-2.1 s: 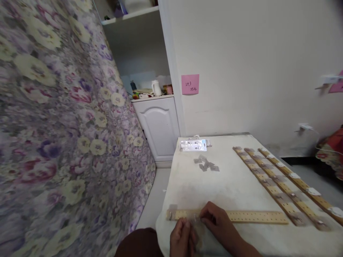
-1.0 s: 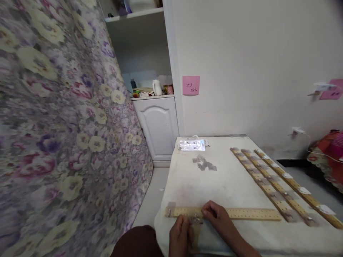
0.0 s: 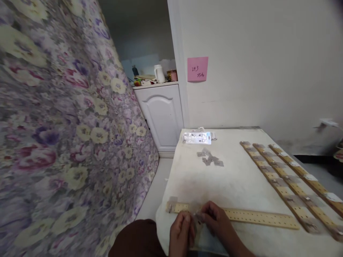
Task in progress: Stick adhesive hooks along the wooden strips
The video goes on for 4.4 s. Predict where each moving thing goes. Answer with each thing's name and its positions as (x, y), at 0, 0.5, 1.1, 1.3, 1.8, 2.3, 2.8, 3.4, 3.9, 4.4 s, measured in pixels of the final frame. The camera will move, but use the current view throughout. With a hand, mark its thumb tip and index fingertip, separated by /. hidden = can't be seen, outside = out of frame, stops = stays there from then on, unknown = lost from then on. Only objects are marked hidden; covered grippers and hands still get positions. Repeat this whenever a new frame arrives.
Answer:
clear adhesive hook: (198, 218) (194, 214) (193, 214) (190, 211) (184, 211) (183, 210) stops
left hand: (189, 214)/(192, 227) (190, 216)/(194, 222) (190, 215)/(191, 225) (189, 215)/(190, 226) (183, 215)/(186, 226) (182, 212)/(184, 223) stops
right hand: (201, 215)/(205, 217) (196, 211)/(201, 215) (198, 210)/(198, 209) (196, 208)/(193, 203) (188, 204)/(187, 204) (188, 202)/(186, 202) (188, 204)/(186, 201) (188, 207)/(186, 201) stops

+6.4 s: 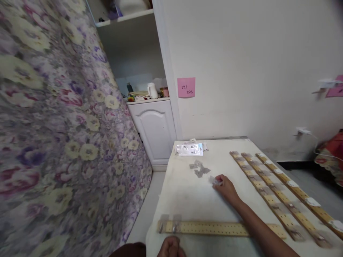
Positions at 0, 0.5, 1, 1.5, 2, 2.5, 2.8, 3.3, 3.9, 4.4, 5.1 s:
clear adhesive hook: (214, 181) (213, 197) (215, 229) (212, 250) (212, 249) (208, 244) (201, 238) (193, 229) stops
right hand: (216, 186)/(216, 182) (214, 201)/(215, 198) (220, 218)/(218, 234) (216, 236)/outside (210, 245)/(214, 248) (207, 231)/(212, 236) (204, 227)/(205, 228) (198, 221)/(192, 218) (197, 224)/(193, 217) stops

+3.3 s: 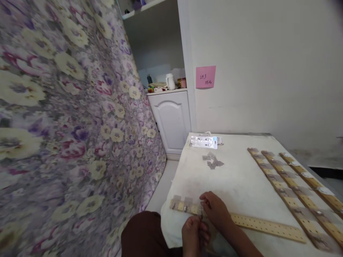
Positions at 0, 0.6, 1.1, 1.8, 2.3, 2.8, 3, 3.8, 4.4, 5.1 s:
right hand: (206, 204)/(202, 201) (206, 207)/(202, 200) (206, 209)/(202, 201) (207, 209)/(203, 201) (207, 209)/(203, 201) (207, 208)/(203, 200) (206, 208)/(204, 201) (206, 209)/(203, 198) (214, 201)/(209, 197) (224, 165)/(220, 158)

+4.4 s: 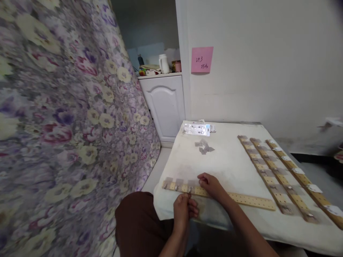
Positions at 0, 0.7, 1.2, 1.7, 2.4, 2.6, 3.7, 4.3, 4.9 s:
clear adhesive hook: (210, 149) (210, 149) (206, 149) (218, 155) (214, 198) (212, 197) (206, 190) stops
right hand: (201, 182)/(198, 179) (213, 151)/(210, 145) (211, 150)/(209, 149) (215, 156)/(216, 156) (215, 201)/(215, 196) (215, 195)/(213, 191) (209, 184)/(205, 182) (208, 186)/(205, 182) (208, 190)/(205, 182)

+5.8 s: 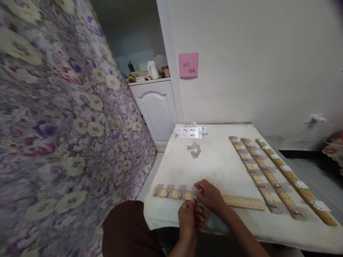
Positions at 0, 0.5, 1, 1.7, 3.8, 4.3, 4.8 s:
perforated wooden strip: (225, 200) (225, 200) (225, 200) (205, 197) (195, 195) stops
clear adhesive hook: (196, 194) (195, 194) (195, 194) (188, 190) stops
clear adhesive hook: hidden hidden hidden (196, 153) (196, 152) (205, 158) (211, 182)
right hand: (199, 195)/(196, 187) (199, 195)/(196, 187) (199, 195)/(197, 187) (210, 203)/(206, 193) (202, 152)/(199, 153) (209, 156)/(206, 154) (211, 177)/(210, 175)

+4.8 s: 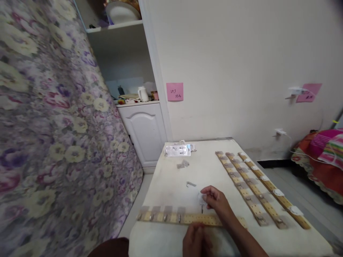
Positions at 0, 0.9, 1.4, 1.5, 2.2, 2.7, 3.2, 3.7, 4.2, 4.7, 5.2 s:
clear adhesive hook: (203, 202) (196, 219) (194, 218) (195, 218) stops
left hand: (202, 223)/(205, 225) (194, 225)/(195, 235) (193, 223)/(194, 231) (193, 223)/(194, 232) (194, 224)/(196, 232) stops
right hand: (203, 197)/(202, 194) (199, 212)/(195, 210) (198, 211)/(194, 209) (198, 211)/(194, 210) (200, 213)/(196, 211) (201, 213)/(197, 211) (201, 215)/(196, 213) (202, 220)/(197, 215) (201, 219)/(197, 215) (203, 218)/(198, 215) (205, 218)/(198, 209)

